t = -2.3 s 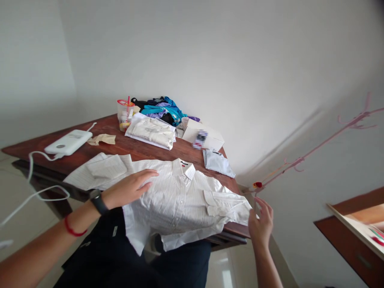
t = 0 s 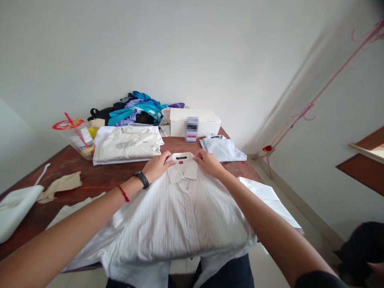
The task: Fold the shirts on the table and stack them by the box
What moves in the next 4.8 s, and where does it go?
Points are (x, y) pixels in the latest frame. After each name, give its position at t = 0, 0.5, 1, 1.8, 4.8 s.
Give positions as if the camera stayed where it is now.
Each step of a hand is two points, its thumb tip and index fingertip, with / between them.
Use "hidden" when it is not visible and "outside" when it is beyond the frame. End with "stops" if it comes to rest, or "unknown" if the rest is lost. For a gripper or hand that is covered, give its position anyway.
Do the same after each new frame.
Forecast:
white striped button-up shirt: (183, 214) (183, 210) (188, 212) (190, 223) (182, 220)
left hand: (176, 160)/(170, 161) (194, 175)/(196, 163) (204, 185)/(204, 172) (204, 185)/(204, 173) unknown

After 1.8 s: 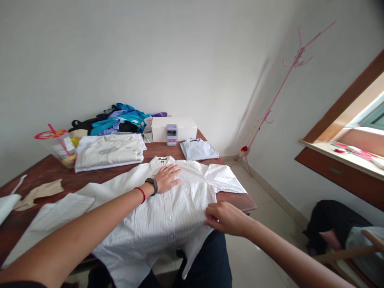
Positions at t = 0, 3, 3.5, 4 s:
white striped button-up shirt: (165, 210) (160, 207) (157, 210) (154, 206)
right hand: (205, 224)/(209, 225) (215, 197)/(213, 200) (214, 195)/(214, 186) (214, 193)/(212, 186)

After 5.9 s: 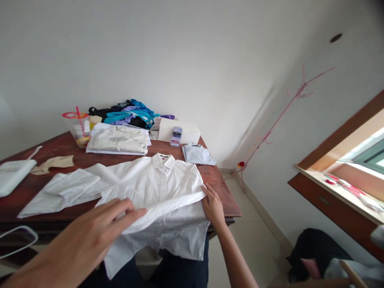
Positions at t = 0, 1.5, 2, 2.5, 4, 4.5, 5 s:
white striped button-up shirt: (160, 202) (154, 203) (156, 203) (147, 207) (149, 201) (154, 193) (154, 191)
right hand: (205, 197)/(201, 187) (182, 168)/(184, 163) (184, 170)/(184, 165) (196, 165)/(198, 166) (188, 171)/(182, 168) (188, 161)/(188, 163) (183, 161)/(182, 163)

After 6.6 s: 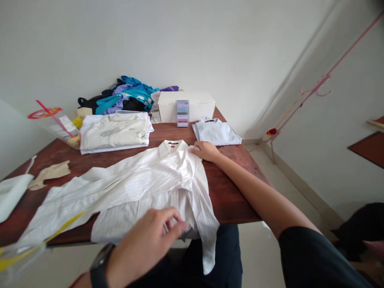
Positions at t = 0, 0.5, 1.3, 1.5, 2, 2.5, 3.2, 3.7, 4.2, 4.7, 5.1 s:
white striped button-up shirt: (161, 192) (161, 206) (160, 202) (158, 203) (158, 200) (158, 201) (159, 204) (156, 208) (156, 208) (156, 208) (159, 206)
left hand: (183, 218)/(179, 221) (216, 237)/(207, 248) (197, 185)/(190, 194) (190, 186)/(184, 192) (201, 206)/(199, 187) (195, 234)/(197, 226) (190, 248)/(185, 258) (188, 252)/(190, 257) (186, 253)/(190, 256) (190, 256)/(196, 258) (183, 257)/(187, 262)
right hand: (189, 151)/(195, 151) (193, 145)/(197, 149) (194, 143)/(197, 147) (195, 143)/(197, 146) (195, 142)/(197, 145) (193, 143)/(196, 146) (187, 150)/(189, 148) (177, 190)/(183, 182) (171, 174)/(175, 179) (168, 171)/(177, 173) (175, 169)/(178, 152)

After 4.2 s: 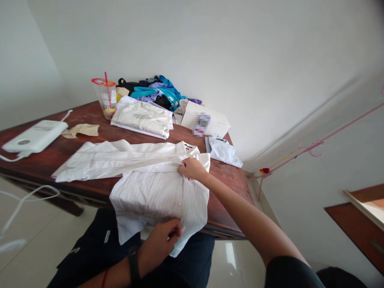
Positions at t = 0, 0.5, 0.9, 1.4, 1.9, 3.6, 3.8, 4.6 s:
white striped button-up shirt: (162, 190) (162, 190) (162, 190) (164, 190) (164, 188) (171, 162) (165, 166) (165, 166)
left hand: (177, 235)/(180, 239) (180, 238)/(184, 242) (170, 241)/(172, 246) (172, 232)/(169, 233) (175, 242)/(176, 243) unknown
right hand: (182, 168)/(184, 173) (182, 164)/(186, 169) (185, 166)/(191, 153) (191, 156)/(194, 154) (192, 155)/(195, 153) (201, 143)/(203, 137) (192, 152)/(194, 144) (214, 191)/(208, 190)

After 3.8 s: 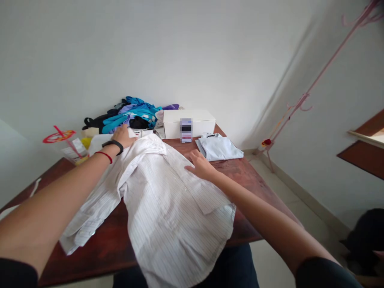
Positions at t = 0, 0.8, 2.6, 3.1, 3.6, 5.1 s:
left hand: (144, 133)/(138, 127) (169, 169)/(177, 163) (167, 164)/(171, 158) (157, 159)/(165, 158) (156, 167)/(164, 163) (181, 183)/(185, 172)
right hand: (187, 168)/(185, 158) (226, 204)/(219, 206) (221, 209)/(210, 197) (221, 209)/(212, 207) (220, 208)/(211, 204) (223, 213)/(213, 210)

